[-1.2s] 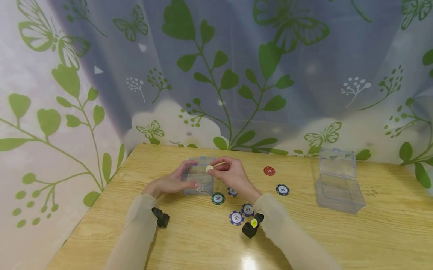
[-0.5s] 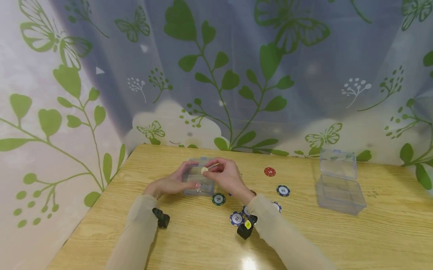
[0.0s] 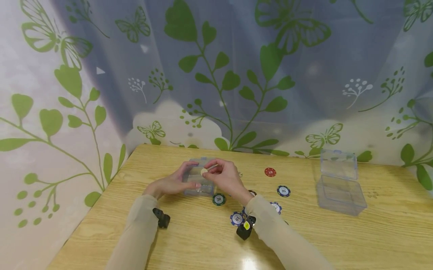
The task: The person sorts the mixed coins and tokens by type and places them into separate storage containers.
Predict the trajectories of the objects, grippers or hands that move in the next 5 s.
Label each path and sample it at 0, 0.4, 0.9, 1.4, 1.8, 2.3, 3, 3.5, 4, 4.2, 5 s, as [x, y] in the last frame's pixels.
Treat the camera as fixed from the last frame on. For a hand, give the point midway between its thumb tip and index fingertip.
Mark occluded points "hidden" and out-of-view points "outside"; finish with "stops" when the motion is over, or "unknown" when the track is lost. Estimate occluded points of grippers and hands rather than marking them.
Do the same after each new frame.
right hand: [204, 170] [206, 170] [207, 170] [217, 168] [226, 165] [233, 164] [236, 167] [236, 171] [236, 172] [236, 172] [239, 176]

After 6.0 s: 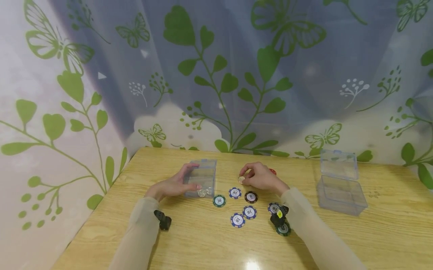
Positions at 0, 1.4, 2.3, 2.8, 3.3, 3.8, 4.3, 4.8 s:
small metal coin: [242, 179] [229, 171] [209, 172] [205, 175] [205, 175] hidden hidden hidden
right hand: [240, 177] [229, 169] [210, 170] [206, 173] [206, 173] [207, 173] [230, 167] [278, 166]

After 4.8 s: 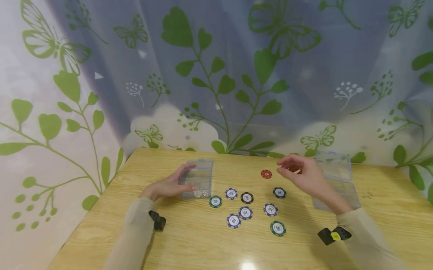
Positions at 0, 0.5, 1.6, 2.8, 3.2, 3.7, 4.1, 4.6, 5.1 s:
larger clear plastic box: [338, 187] [338, 187] [338, 187] [331, 195] [327, 197] stops
left hand: [197, 174] [195, 172] [198, 166] [264, 208] [275, 220] [276, 225] [276, 226] [273, 226] [270, 225]
right hand: [274, 167] [298, 168] [345, 182] [336, 193] [335, 196] stops

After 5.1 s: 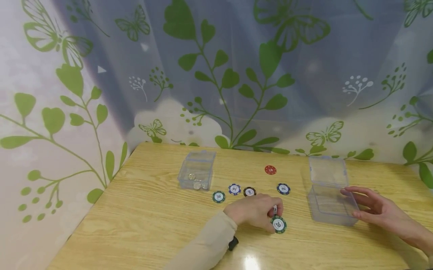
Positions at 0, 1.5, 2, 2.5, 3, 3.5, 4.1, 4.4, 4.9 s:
green poker chip: [279, 224] [286, 198] [292, 194] [303, 194] [315, 195] [326, 196] [326, 204] [324, 210] [324, 210]
left hand: [273, 221] [282, 192] [288, 189] [298, 188] [308, 189] [319, 190] [322, 192] [321, 192] [296, 195]

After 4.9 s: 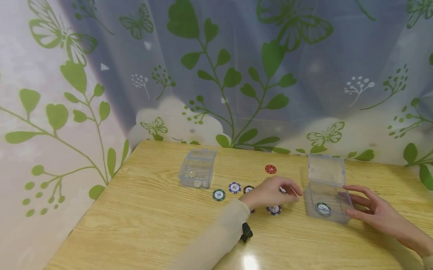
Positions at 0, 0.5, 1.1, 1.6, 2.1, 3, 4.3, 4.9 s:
purple-blue 10 poker chip: [274, 209] [274, 209] [274, 208] [274, 207] [275, 207] [277, 198] [303, 186] [314, 188]
left hand: [296, 194] [276, 202] [273, 206] [273, 206] [275, 205] [278, 197] [300, 185] [310, 187]

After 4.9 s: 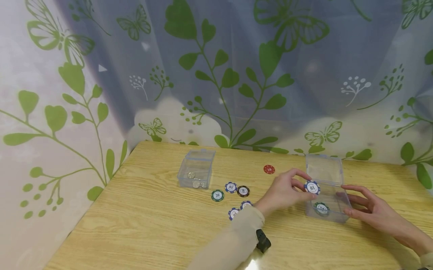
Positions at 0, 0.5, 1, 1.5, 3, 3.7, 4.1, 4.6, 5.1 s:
purple-blue 10 poker chip: [312, 187] [323, 192] [326, 198] [332, 211] stops
left hand: [308, 187] [319, 190] [321, 194] [320, 194] [282, 185] [280, 188] [279, 187] [276, 188] [274, 187]

